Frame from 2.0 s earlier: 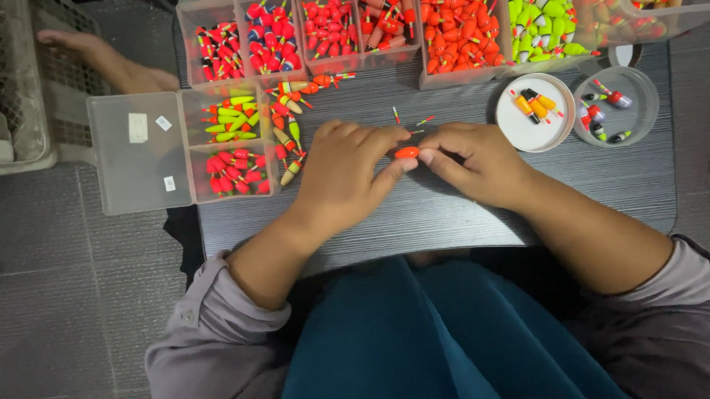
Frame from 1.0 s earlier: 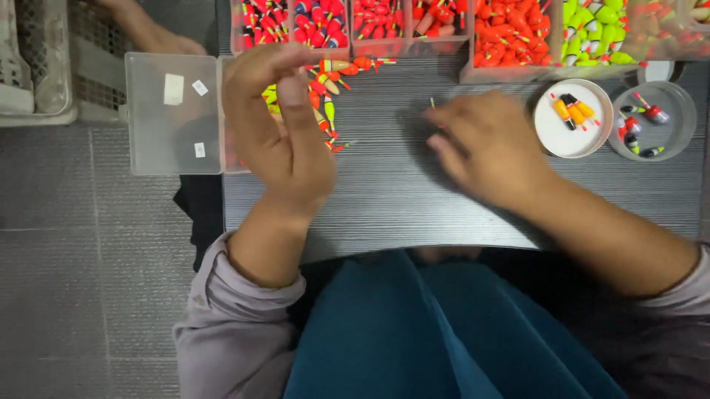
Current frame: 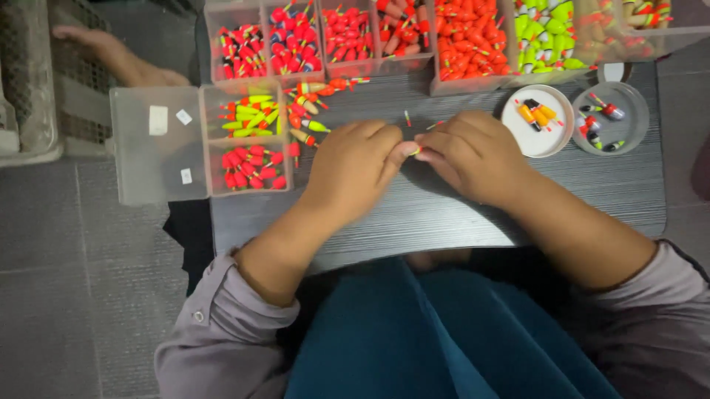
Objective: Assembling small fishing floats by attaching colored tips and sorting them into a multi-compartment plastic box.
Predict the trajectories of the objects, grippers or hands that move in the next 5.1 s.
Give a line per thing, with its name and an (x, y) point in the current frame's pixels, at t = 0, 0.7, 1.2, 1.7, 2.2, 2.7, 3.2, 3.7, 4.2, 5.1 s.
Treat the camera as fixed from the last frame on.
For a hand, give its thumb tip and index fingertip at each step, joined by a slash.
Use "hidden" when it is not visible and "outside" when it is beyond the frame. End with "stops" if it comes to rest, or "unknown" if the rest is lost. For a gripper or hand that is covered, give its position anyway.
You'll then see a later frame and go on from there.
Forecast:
tan float with yellow and red bands: (415, 151) (417, 140) (418, 138) (421, 141) (419, 137) (478, 75) hidden hidden hidden hidden
tan float with yellow and red bands: (311, 88) (311, 88) (311, 88) (311, 88) (311, 88) hidden hidden hidden (408, 141) (407, 140)
left hand: (413, 146)/(392, 154) (423, 148)/(417, 135) (421, 148)/(423, 123) (415, 141)/(415, 133) (416, 144)/(414, 128) (368, 122)/(367, 86) (311, 113)/(319, 88) (373, 120)/(370, 105) (412, 147)/(416, 134) (420, 145)/(423, 129)
right hand: (421, 153)/(419, 136) (438, 141)/(428, 137) (442, 139)/(428, 136) (440, 141)/(429, 133) (441, 136)/(435, 133) (493, 91)/(502, 98) (627, 21)/(627, 32) (565, 50)/(573, 70) (443, 142)/(437, 134) (439, 138)/(436, 138)

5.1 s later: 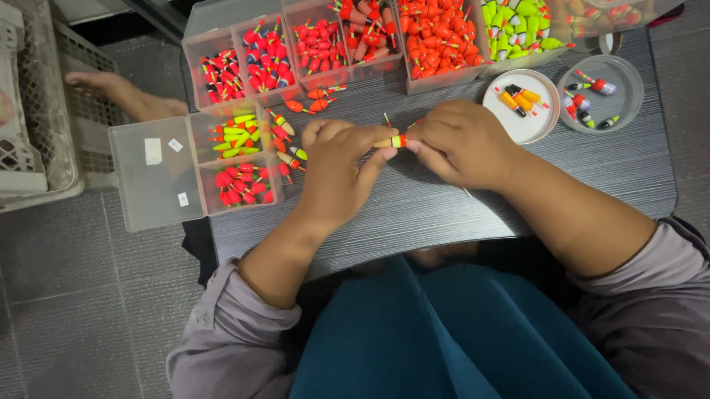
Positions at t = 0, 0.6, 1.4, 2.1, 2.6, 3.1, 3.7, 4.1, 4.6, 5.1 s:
tan float with yellow and red bands: (390, 142) (391, 142) (393, 143) (407, 114) hidden hidden hidden hidden hidden hidden
orange oval float: (318, 105) (318, 105) (318, 105) hidden hidden (353, 118) (394, 142) (394, 146) (390, 146) (388, 148)
left hand: (394, 148)/(396, 132) (389, 144)/(393, 125) (385, 142)/(387, 139) (371, 140)/(367, 105) (322, 136)/(328, 101) (347, 131)/(351, 109) (399, 150)/(392, 123) (399, 155)/(393, 129) (398, 153)/(395, 134) (403, 157)/(395, 132)
right hand: (412, 139)/(412, 139) (411, 142)/(409, 138) (412, 141)/(410, 137) (427, 119)/(431, 111) (577, 2)/outside (490, 50)/(495, 42) (412, 143)/(413, 133) (410, 141)/(413, 139) (410, 139)/(416, 141) (410, 141)/(406, 140)

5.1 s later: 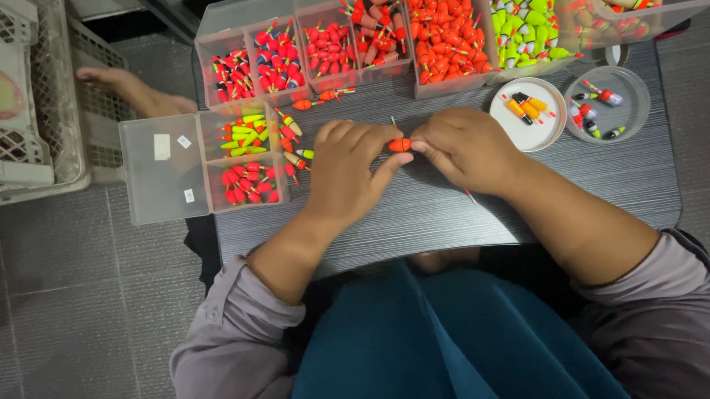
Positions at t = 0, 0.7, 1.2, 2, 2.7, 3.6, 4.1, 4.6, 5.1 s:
orange oval float: (302, 105) (302, 105) (338, 119) (399, 142) (401, 143) (401, 139) (397, 139) stops
left hand: (410, 157)/(403, 132) (403, 152)/(398, 130) (332, 127)/(324, 93) (403, 148)/(398, 120) (404, 148)/(400, 130) (402, 150)/(398, 131) (400, 146)/(402, 128) (396, 143)/(398, 126) (397, 144)/(399, 120)
right hand: (417, 141)/(414, 141) (418, 141)/(416, 139) (489, 68)/(488, 54) (410, 140)/(410, 125) (420, 141)/(417, 144) (419, 139)/(416, 134) (416, 139)/(410, 132) stops

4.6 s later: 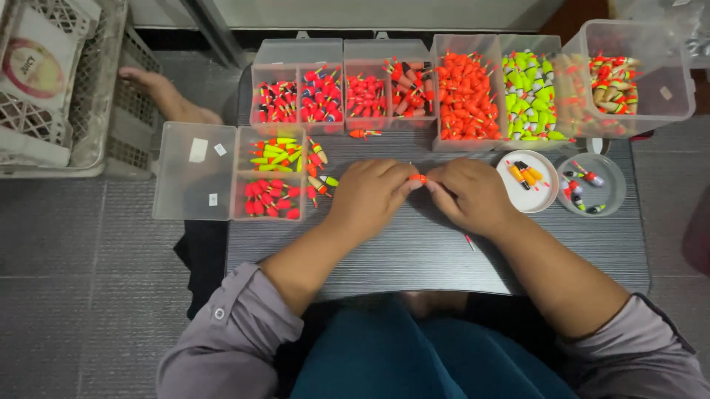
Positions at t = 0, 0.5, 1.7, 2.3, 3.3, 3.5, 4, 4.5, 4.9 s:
orange oval float: (358, 134) (358, 134) hidden hidden (417, 187) stops
left hand: (415, 186)/(415, 173) (417, 186)/(417, 169) (367, 150)/(369, 139) (364, 166)/(369, 142) (415, 180)/(411, 194) (419, 192)/(413, 186) (419, 186)/(415, 177) (418, 180)/(413, 186) (418, 186)/(416, 176)
right hand: (430, 184)/(426, 176) (430, 182)/(425, 176) (470, 138)/(474, 130) (431, 174)/(432, 162) (425, 183)/(427, 180) (427, 182)/(428, 182) (426, 181)/(434, 182) (430, 183)/(429, 178) (434, 183)/(428, 175)

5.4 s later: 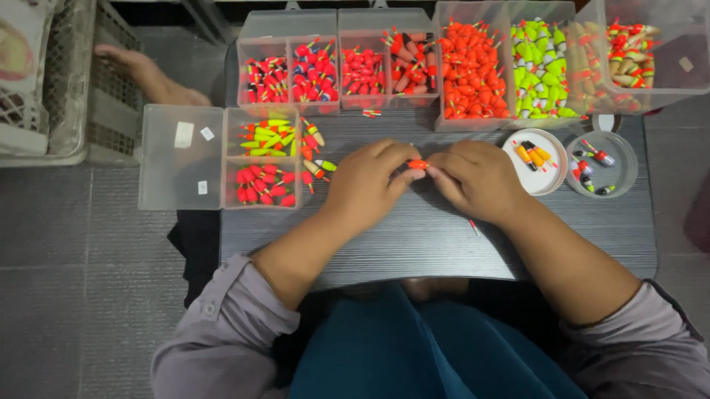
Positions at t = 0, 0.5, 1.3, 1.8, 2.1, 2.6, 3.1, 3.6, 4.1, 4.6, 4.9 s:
tan float with yellow and red bands: (315, 134) (315, 134) (372, 149) (413, 159) (429, 172) (433, 164) (433, 169) (436, 167) (432, 167) (435, 170) hidden
orange oval float: (307, 153) (307, 153) (307, 153) (307, 153) (307, 153) (307, 153) (307, 153) (307, 153) (307, 153) (307, 153) (333, 157)
left hand: (419, 174)/(417, 155) (455, 259)/(490, 248) (431, 283)/(453, 276) (405, 177)/(398, 138) (418, 173)/(418, 168) (418, 168)/(417, 168) (419, 170)/(420, 173) (419, 170)/(418, 173) (415, 168)/(415, 171) (421, 171)/(419, 169) (344, 159)/(334, 130)
right hand: (432, 170)/(431, 162) (432, 121)/(437, 109) (313, 146)/(313, 131) (413, 169)/(411, 149) (429, 180)/(434, 170) (435, 168)/(438, 156) (440, 167)/(440, 167) (435, 178)/(438, 158) (433, 176)/(437, 161) (436, 173)/(436, 167) (619, 68)/(625, 61)

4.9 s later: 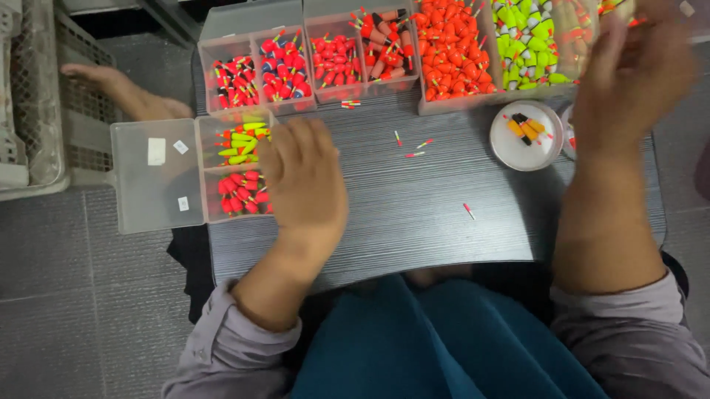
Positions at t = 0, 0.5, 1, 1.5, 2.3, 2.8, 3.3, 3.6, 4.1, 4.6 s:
orange oval float: (325, 146) (359, 149) (394, 152) (397, 154) (398, 154) (397, 153) (396, 152) (403, 132) (473, 78) hidden
left hand: (320, 152)/(305, 121) (307, 143)/(301, 141) (407, 151)/(401, 154) (417, 158)/(408, 141) (411, 161)/(401, 146) (412, 162)/(400, 146) (406, 161)/(400, 145) (393, 150)/(387, 120) (357, 144)/(335, 106) (378, 155)/(399, 111)
right hand: (616, 23)/(623, 13) (615, 34)/(631, 15) (416, 156)/(411, 143) (419, 151)/(418, 153) (420, 151)/(414, 149) (420, 155)/(414, 150) (418, 154)/(414, 149) (423, 140)/(425, 132) (474, 88)/(484, 68) (406, 162)/(401, 145)

